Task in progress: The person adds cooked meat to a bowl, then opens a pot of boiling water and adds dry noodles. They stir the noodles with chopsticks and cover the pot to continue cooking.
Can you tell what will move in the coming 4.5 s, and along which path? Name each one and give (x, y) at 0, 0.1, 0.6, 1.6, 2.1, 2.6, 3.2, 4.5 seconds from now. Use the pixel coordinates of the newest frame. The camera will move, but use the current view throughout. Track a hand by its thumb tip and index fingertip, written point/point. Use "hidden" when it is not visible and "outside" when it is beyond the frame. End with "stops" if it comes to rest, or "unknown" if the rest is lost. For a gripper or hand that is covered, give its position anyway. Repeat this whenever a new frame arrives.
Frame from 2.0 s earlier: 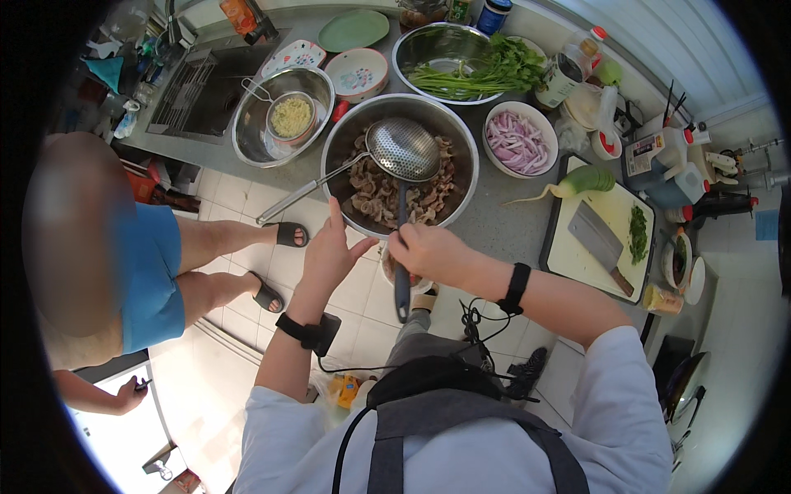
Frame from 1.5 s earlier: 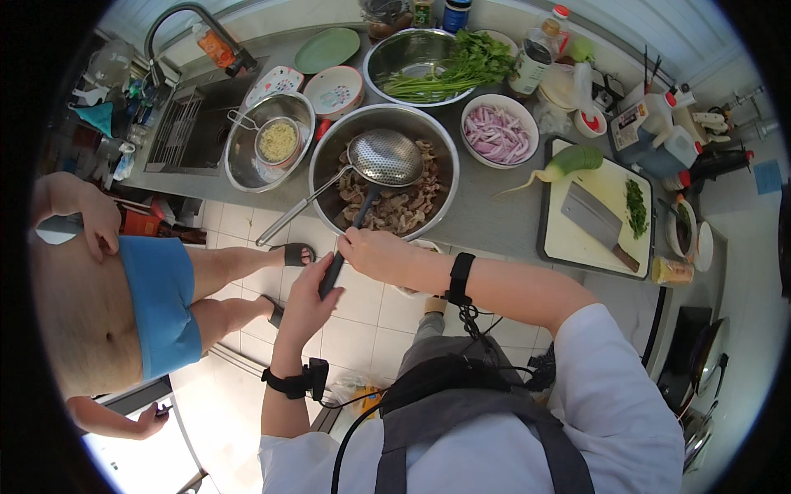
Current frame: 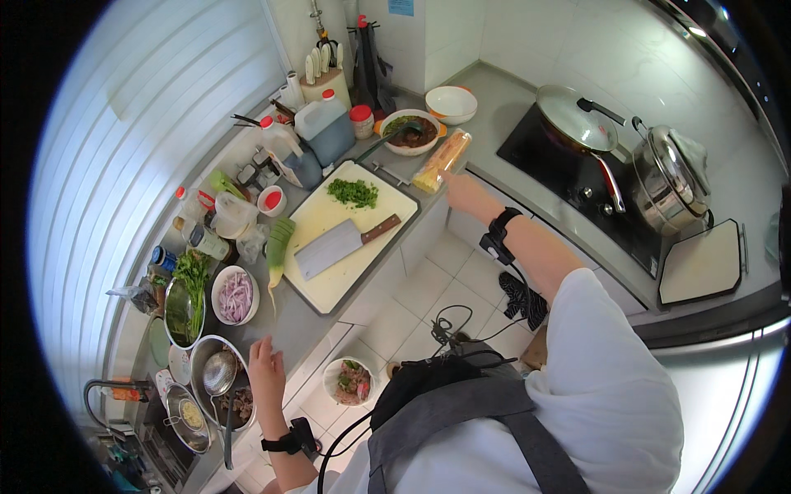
left hand: (273, 357)/(267, 339) (293, 355)/(283, 340) (327, 415)/(311, 405) (320, 402)/(304, 389) (328, 379)/(310, 364) (341, 382)/(321, 367) (323, 329)/(313, 313) (352, 258)/(347, 242)
right hand: (450, 192)/(443, 172) (452, 187)/(444, 171) (428, 166)/(427, 153) (444, 170)/(440, 163) (461, 177)/(451, 162) (457, 177)/(447, 165) (461, 184)/(445, 167) (609, 115)/(609, 117)

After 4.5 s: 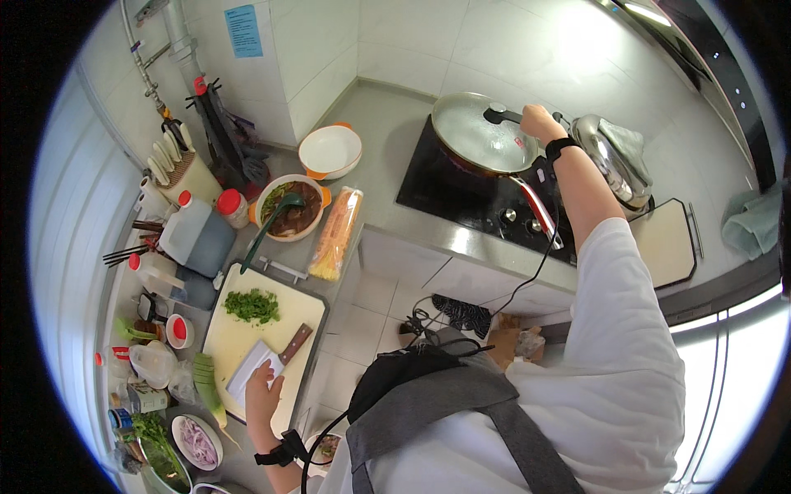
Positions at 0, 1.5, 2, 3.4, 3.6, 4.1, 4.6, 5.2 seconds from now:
glass lid with black handle: (484, 132) (520, 68) (526, 62) (459, 51) (416, 48) (376, 70) (368, 77) (364, 88)
left hand: (281, 379)/(269, 362) (293, 344)/(285, 325) (285, 357)/(277, 335) (271, 382)/(262, 361) (271, 388)/(261, 368) (286, 384)/(274, 364) (296, 370)/(293, 353) (292, 350)/(288, 333)
right hand: (525, 122)/(525, 123) (533, 102)/(537, 99) (535, 102)/(541, 98) (467, 95)/(478, 88) (425, 90)/(437, 85) (381, 104)/(397, 100) (374, 107)/(387, 103) (369, 115)/(380, 111)

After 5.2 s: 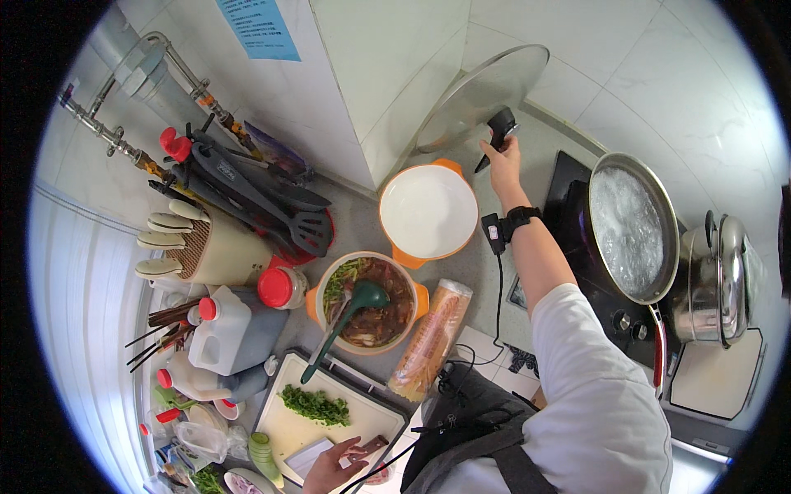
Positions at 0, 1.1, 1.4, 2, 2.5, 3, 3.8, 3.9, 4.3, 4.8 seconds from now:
glass lid with black handle: (480, 100) (463, 108) stops
orange packet of dry noodles: (430, 340) (430, 340) (430, 340) (430, 332) (439, 327) (445, 397) (481, 441) (485, 440) (495, 447) (488, 435)
left hand: (365, 464)/(360, 440) (358, 477)/(346, 452) (354, 470)/(343, 447) (362, 466)/(354, 447) (364, 473)/(358, 454) (417, 450)/(407, 415) (482, 444)/(473, 399) (487, 446)/(477, 402) (497, 461)/(490, 413) (493, 451)/(486, 407)
right hand: (481, 141)/(497, 136) (474, 167)/(495, 135) (461, 260)/(453, 236) (439, 335)/(405, 330) (442, 332)/(424, 330) (440, 417)/(449, 373) (533, 396)/(534, 382) (540, 392)/(541, 381) (547, 392)/(542, 386) (549, 420)/(552, 409)

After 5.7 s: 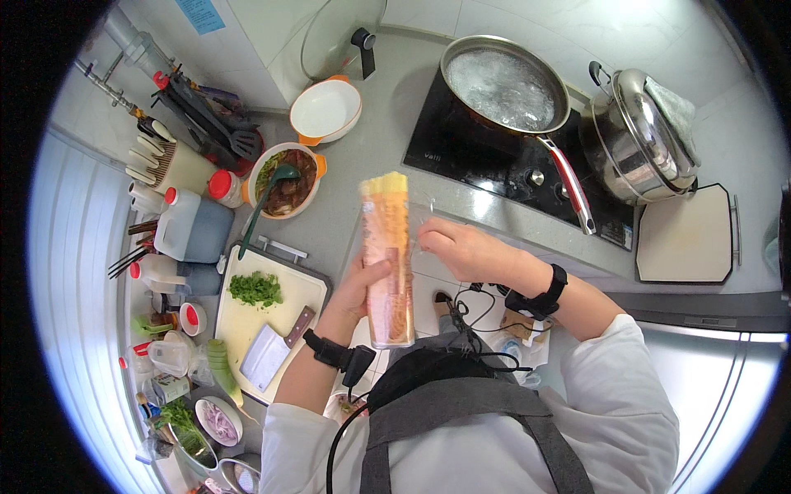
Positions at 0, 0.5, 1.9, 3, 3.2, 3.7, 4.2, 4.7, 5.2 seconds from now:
orange packet of dry noodles: (388, 261) (396, 270) (407, 266) (419, 261) (417, 261) (408, 259) (406, 235) (413, 199) (414, 172)
bunch of dry noodles: hidden hidden hidden (433, 160) (432, 156) (443, 126) (489, 62) (528, 26) (562, 35)
left hand: (390, 263)/(392, 240) (397, 284)/(400, 251) (372, 255)/(420, 250) (423, 271)/(431, 242) (419, 268)/(432, 241) (409, 258)/(425, 236) (403, 237)/(424, 213) (411, 191)/(427, 178) (412, 165)/(425, 155)
right hand: (438, 256)/(426, 246) (441, 198)/(435, 190) (415, 195)/(426, 191) (406, 160)/(406, 168) (409, 143)/(407, 158) (428, 31)/(440, 55) outside outside outside

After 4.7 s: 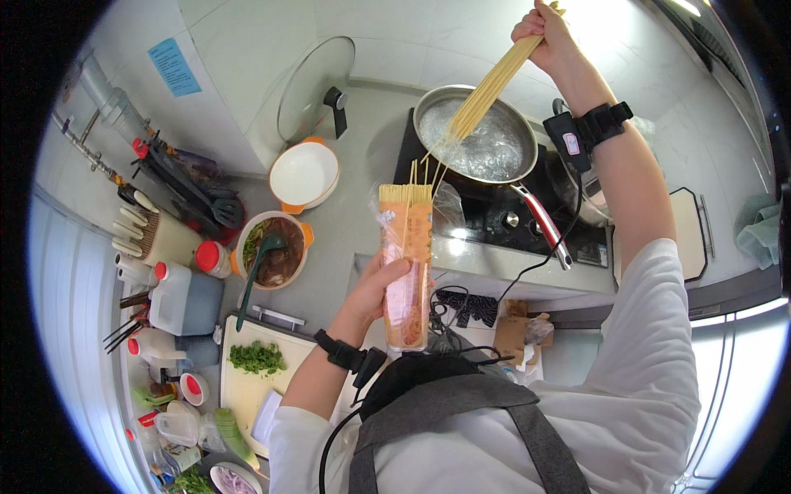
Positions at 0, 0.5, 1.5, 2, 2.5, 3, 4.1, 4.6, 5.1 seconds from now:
orange packet of dry noodles: (407, 267) (403, 239) (386, 250) (386, 266) (378, 266) (384, 253) (394, 258) (401, 252) (411, 249)
bunch of dry noodles: (497, 78) (527, 79) (468, 148) stops
a few loose noodle strands: (428, 170) (428, 170) (428, 170) (383, 176) (492, 70) hidden hidden hidden hidden
bunch of dry noodles: hidden hidden hidden hidden hidden hidden (399, 161) (405, 152) (434, 128)
left hand: (405, 261)/(415, 244) (402, 234)/(410, 219) (381, 242)/(394, 231) (383, 259)/(394, 245) (374, 262)/(382, 241) (380, 248)/(383, 229) (404, 267)/(398, 233) (409, 254)/(406, 227) (418, 255)/(419, 227)
right hand: (535, 2)/(538, 16) (553, 24)/(548, 36) (417, 138)/(416, 144) (375, 166)/(372, 173) (500, 35)/(493, 36) (395, 170)/(406, 171) (388, 125)/(389, 143) (385, 147)/(380, 172) (423, 55)/(431, 79)

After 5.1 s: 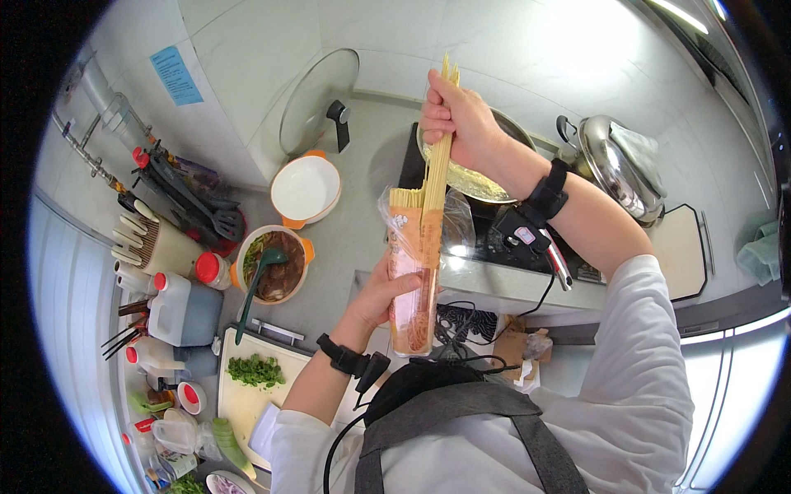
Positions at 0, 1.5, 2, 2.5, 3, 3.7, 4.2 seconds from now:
orange packet of dry noodles: (413, 272) (419, 242) (387, 264) (375, 300) (347, 337) (379, 371) (420, 391)
bunch of dry noodles: (439, 151) (523, 89) (474, 156) stops
left hand: (420, 278)/(422, 248) (425, 248)/(424, 227) (391, 271)/(394, 250) (370, 305)/(387, 275) (344, 364)/(353, 312) (381, 391)/(383, 336) (419, 398)/(427, 367)
right hand: (430, 74)/(437, 100) (511, 40)/(516, 62) (459, 106)/(471, 93) (364, 228)/(341, 206) (358, 273)/(358, 277) (368, 303)/(356, 302) (473, 344)/(439, 321)

